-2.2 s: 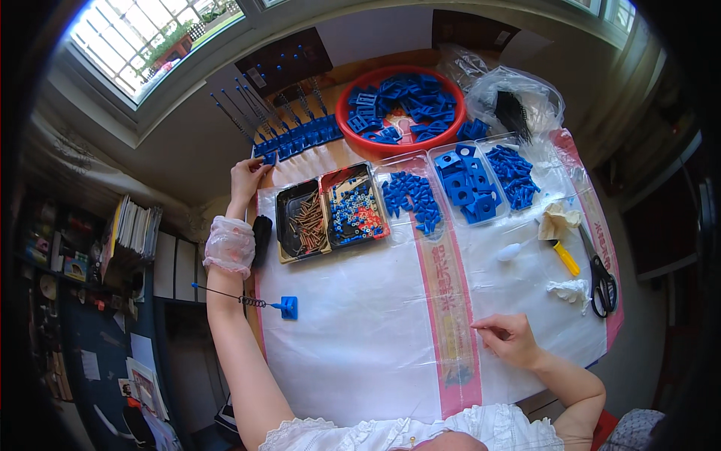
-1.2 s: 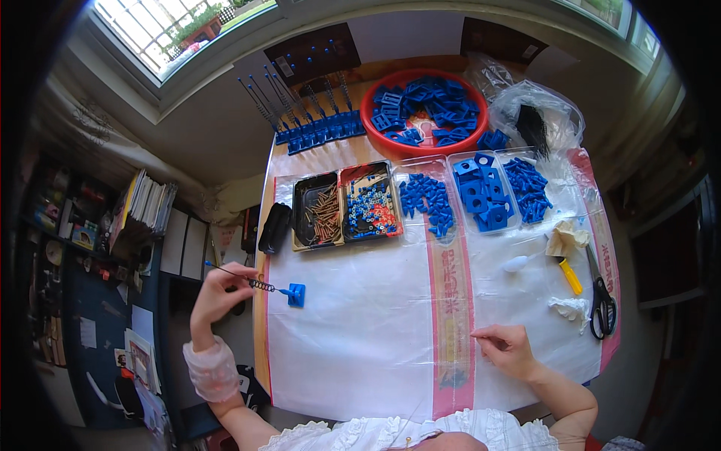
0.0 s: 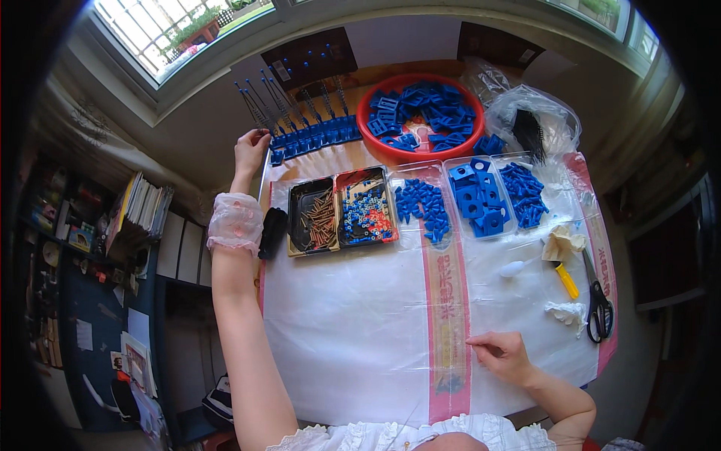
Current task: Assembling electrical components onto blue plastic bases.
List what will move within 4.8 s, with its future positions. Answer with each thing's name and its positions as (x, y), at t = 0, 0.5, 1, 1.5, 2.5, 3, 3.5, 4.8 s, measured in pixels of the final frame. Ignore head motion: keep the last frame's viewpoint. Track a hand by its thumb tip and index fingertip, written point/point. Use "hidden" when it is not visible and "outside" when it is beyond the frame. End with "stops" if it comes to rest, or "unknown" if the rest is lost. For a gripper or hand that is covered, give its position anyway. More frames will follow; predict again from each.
left hand: (268, 135)/(267, 130) (276, 150)/(267, 139) (281, 156)/(276, 147) (289, 159)/(273, 149) (275, 200)/(316, 204) (488, 374)/(500, 357) (564, 315)/(563, 311) (437, 124)/(466, 105)
right hand: (477, 348)/(470, 343) (476, 349)/(470, 343) (477, 349)/(470, 343) (476, 349)/(470, 343) (474, 347)/(468, 337) (571, 328)/(576, 309) (577, 314)/(577, 309) (574, 316)/(577, 312)

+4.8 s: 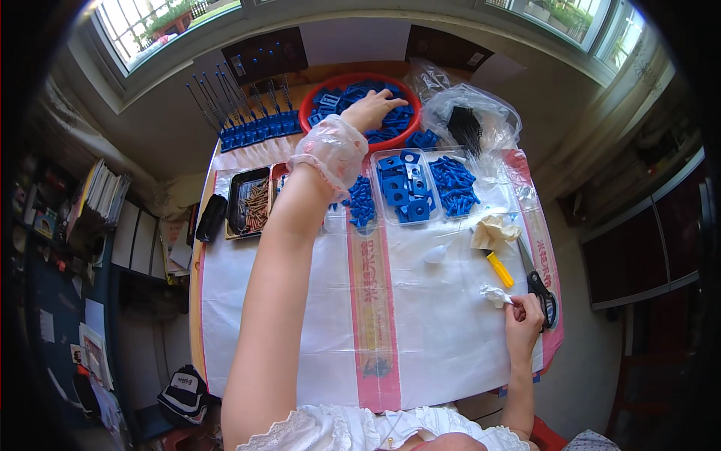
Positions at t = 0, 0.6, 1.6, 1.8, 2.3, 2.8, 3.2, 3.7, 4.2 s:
handful of blue plastic bases: hidden hidden (381, 115) (369, 114) (363, 115) (354, 267) (346, 267) stops
left hand: (376, 120)/(406, 103) (389, 128)/(406, 112) (383, 129)/(393, 113) (375, 124)/(386, 112) (366, 144)/(378, 125) (348, 306)/(371, 275) (327, 296)/(331, 269) (351, 141)/(358, 129) (356, 127)/(374, 117)

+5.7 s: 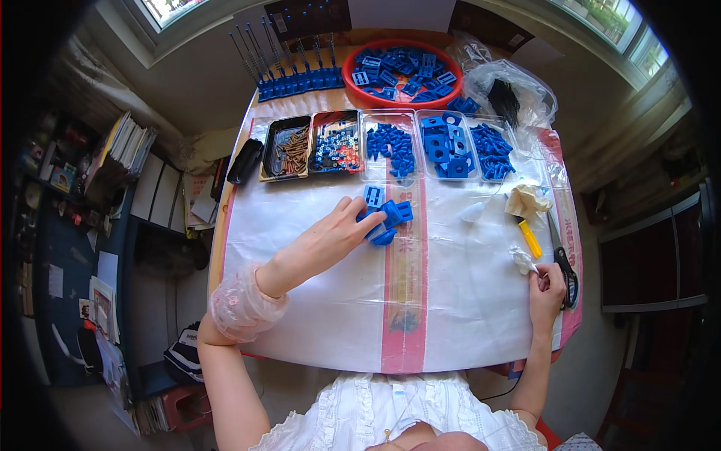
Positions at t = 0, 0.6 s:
left hand: (363, 239)/(383, 215) (242, 181)/(218, 159)

